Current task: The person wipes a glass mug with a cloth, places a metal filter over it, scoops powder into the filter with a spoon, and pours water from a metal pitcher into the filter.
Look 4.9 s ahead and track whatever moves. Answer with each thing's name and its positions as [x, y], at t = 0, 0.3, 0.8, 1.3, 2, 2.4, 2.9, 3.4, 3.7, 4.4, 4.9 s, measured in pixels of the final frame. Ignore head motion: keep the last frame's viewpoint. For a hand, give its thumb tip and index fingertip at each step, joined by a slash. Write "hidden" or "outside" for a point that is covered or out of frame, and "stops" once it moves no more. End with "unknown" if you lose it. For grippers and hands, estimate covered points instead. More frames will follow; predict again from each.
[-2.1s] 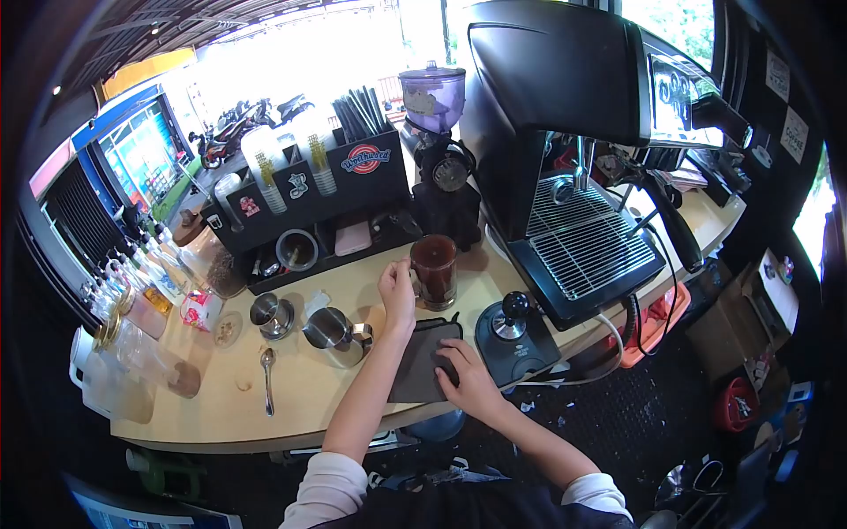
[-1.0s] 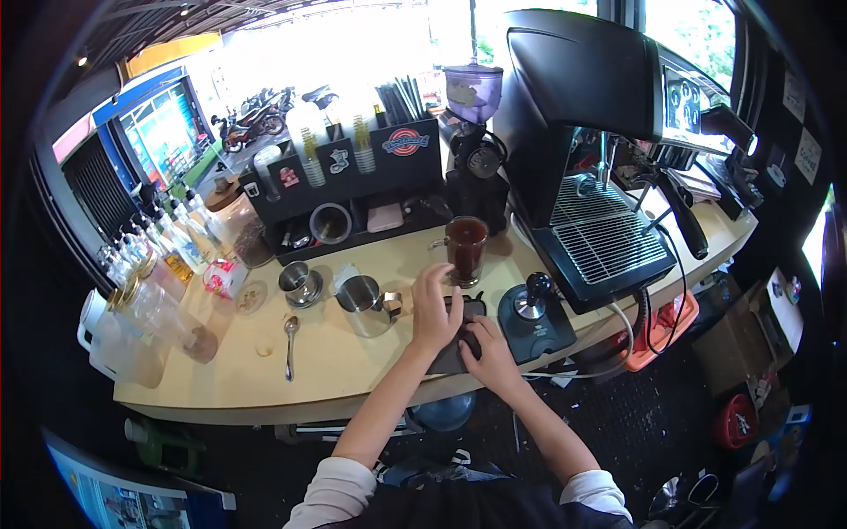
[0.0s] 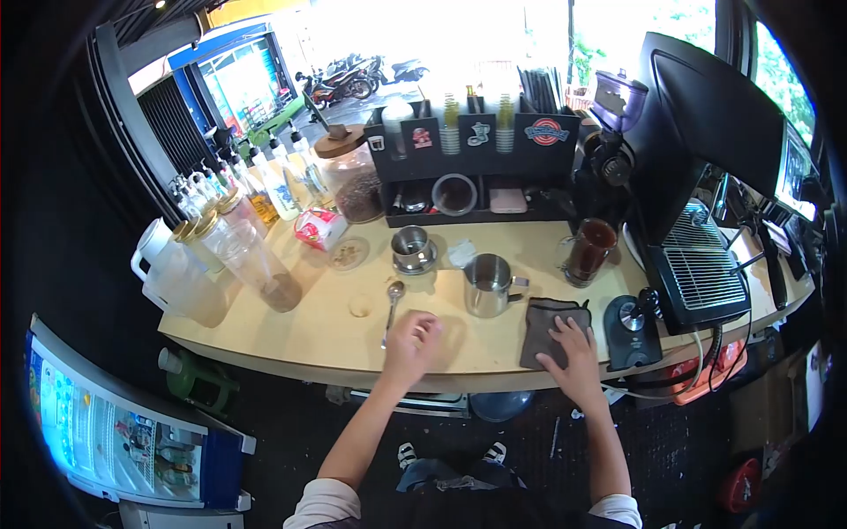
dark gray cloth: [553, 333] [555, 340] [449, 346] [368, 315] [416, 305] [408, 322] [365, 332] [546, 332] [574, 322] stops
metal spoon: [392, 309] [392, 309] [351, 302] [296, 319] [314, 305] [380, 259] [367, 253] [368, 253] [368, 253] [368, 253] hidden
left hand: [443, 329]/[439, 323] [391, 317]/[383, 313] [350, 307]/[351, 312] [293, 325]/[297, 327] [311, 309]/[316, 312] [383, 254]/[381, 266] [361, 261]/[356, 253] [468, 350]/[472, 334] [529, 373]/[538, 339] [545, 381]/[562, 356] [489, 486]/[512, 476]
right hand: [541, 359]/[556, 328] [546, 356]/[554, 341] [424, 357]/[436, 337] [333, 337]/[344, 305] [383, 323]/[390, 294] [382, 344]/[385, 314] [342, 357]/[342, 330] [524, 359]/[529, 334] [556, 335]/[571, 314] [552, 387]/[573, 372] outside

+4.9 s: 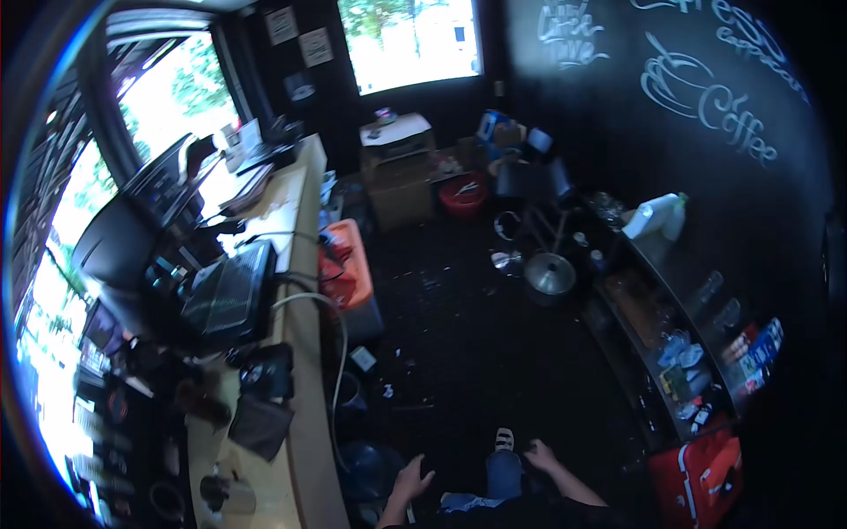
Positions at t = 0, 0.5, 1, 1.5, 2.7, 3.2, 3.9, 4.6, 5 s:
clear glass mug: hidden [705, 292] [705, 292] [705, 292] [717, 291] [700, 284] [698, 268] [733, 319] [705, 433]
left hand: [434, 472]/[422, 455] [477, 427]/[465, 427] [556, 360]/[548, 362] [645, 283]/[645, 282] [699, 267]/[699, 266] [702, 263]/[702, 268] [703, 240]/[696, 242] [745, 281]/[736, 277] [741, 391]/[734, 382]
right hand: [521, 454]/[530, 443] [568, 482]/[571, 486] [583, 447]/[581, 454] [674, 323]/[674, 329] [723, 276]/[731, 284] [711, 276]/[709, 278] [690, 255]/[705, 265] [726, 296]/[742, 312] [705, 397]/[714, 424]

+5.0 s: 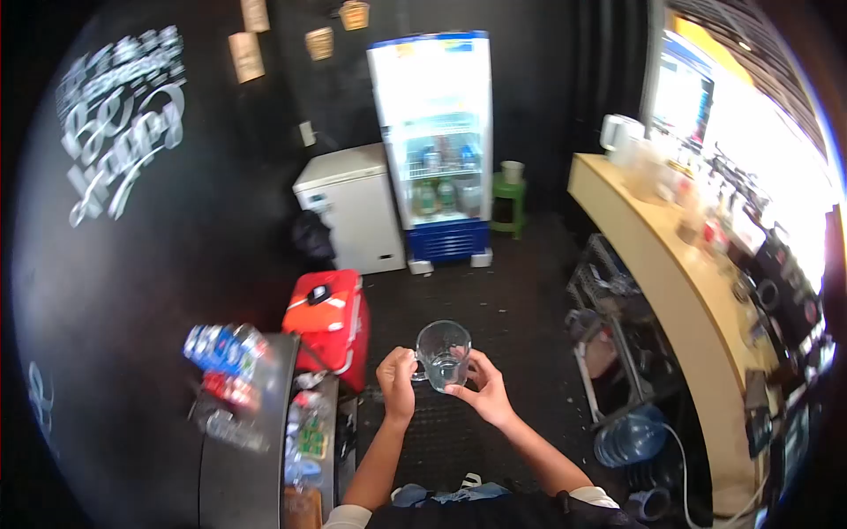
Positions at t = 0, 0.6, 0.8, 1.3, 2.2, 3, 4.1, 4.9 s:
clear glass mug: [443, 356] [594, 287] [632, 279] [706, 286] [712, 276] [712, 277] [713, 272] [723, 269]
white tissue: hidden [751, 314] [751, 314] [751, 314] hidden [726, 242] [730, 249] [730, 255]
left hand: [407, 350]/[405, 370] [586, 253]/[582, 265] [628, 241]/[620, 250] [708, 255]/[705, 259] [714, 246]/[709, 250] [715, 247]/[708, 252] [718, 272]/[715, 251] [718, 261]/[732, 247]
right hand: [446, 390]/[455, 351] [590, 293]/[608, 279] [624, 282]/[644, 274] [718, 295]/[726, 293] [734, 307]/[736, 306] [730, 246]/[726, 244] [730, 253]/[729, 252] [730, 267]/[728, 258]

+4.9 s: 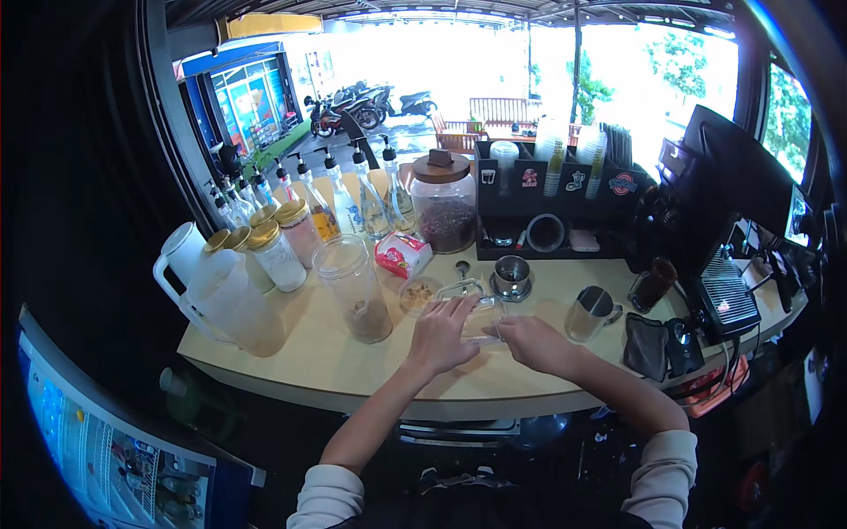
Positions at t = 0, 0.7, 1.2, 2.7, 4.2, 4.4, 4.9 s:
clear glass mug: [476, 319] [479, 324] [460, 325] [472, 351] [475, 330] [459, 325] [458, 330]
white tissue: [492, 331] [495, 299] hidden [489, 310] [505, 322] [494, 331] [446, 293]
left hand: [473, 344]/[473, 297] [474, 340]/[476, 306] [484, 348]/[472, 311] [472, 328]/[489, 332] [494, 344]/[462, 314] [482, 334]/[447, 308] [477, 342]/[445, 315]
right hand: [506, 338]/[486, 326] [507, 300]/[496, 294] [490, 346]/[472, 324] [492, 302]/[480, 303] [503, 325]/[497, 306] [495, 336]/[488, 321] [462, 292]/[449, 277]

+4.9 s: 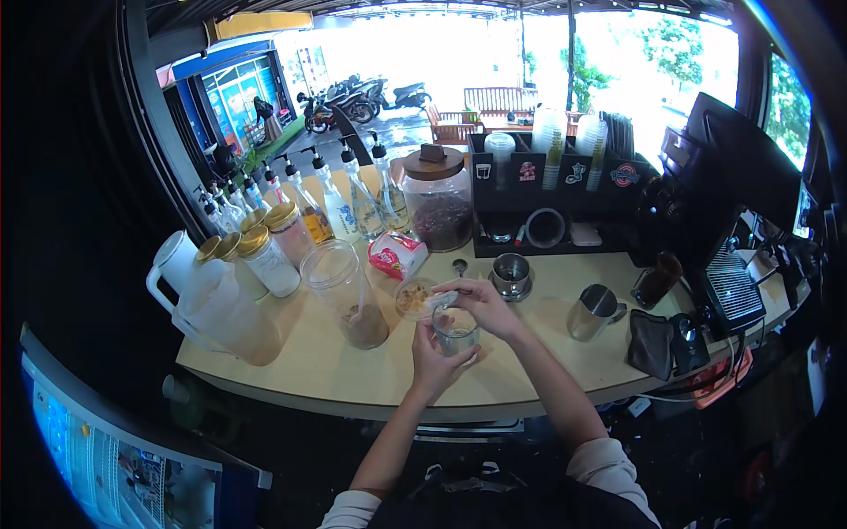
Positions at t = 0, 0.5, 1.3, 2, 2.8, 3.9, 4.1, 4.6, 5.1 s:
clear glass mug: [455, 335] [465, 329] [473, 331] [471, 334] [446, 348] [470, 330] [461, 324] stops
white tissue: [441, 300] [475, 296] [500, 340] [493, 310] [517, 358] [502, 318] [492, 341] [542, 287] hidden
left hand: [476, 347]/[442, 319] [481, 353]/[450, 324] [479, 355]/[473, 307] [476, 353]/[477, 312] [463, 366]/[456, 326] [492, 347]/[455, 313] [482, 339]/[445, 309] [489, 342]/[442, 317] [441, 329]/[423, 300]
right hand: [458, 296]/[444, 281] [479, 302]/[466, 290] [507, 348]/[488, 310] [503, 326]/[497, 285] [529, 360]/[524, 344] [506, 326]/[512, 303] [512, 334]/[513, 313] [552, 280]/[547, 271] [545, 277]/[523, 255]

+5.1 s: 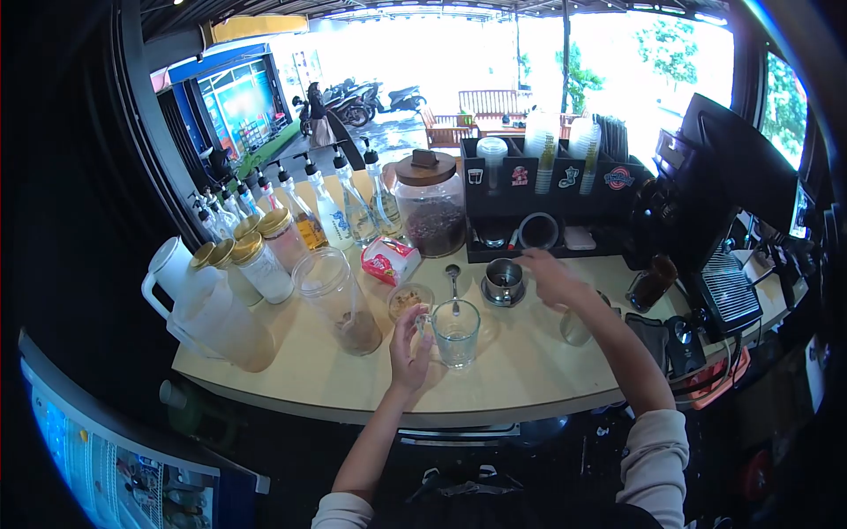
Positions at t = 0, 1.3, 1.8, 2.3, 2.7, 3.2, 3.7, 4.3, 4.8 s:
clear glass mug: [455, 333] [456, 334] [451, 347] [453, 348] [453, 349] [466, 356] [492, 357] [486, 354] [481, 353]
metal coffee filter: [503, 282] [504, 255] [455, 307] [455, 308] [458, 309] [461, 311] [461, 311] [474, 316] [484, 321]
metal pitcher: [577, 321] [577, 321] [577, 321] [577, 321] [577, 321] [577, 321] [583, 317] [560, 287] [519, 266]
left hand: [433, 336]/[415, 307] [425, 329]/[420, 313] [423, 331]/[421, 316] [424, 329]/[419, 316] [426, 331]/[419, 316] [471, 360]/[439, 319] [458, 354]/[415, 306] [491, 345]/[466, 284] [491, 347]/[477, 299]
right hand: [538, 283]/[516, 260] [497, 268]/[505, 218] [447, 335]/[434, 250] [442, 330]/[446, 251] [445, 338]/[448, 263] [615, 306]/[622, 290] [612, 313]/[609, 321] [589, 271]/[600, 274] [533, 244]/[554, 241]

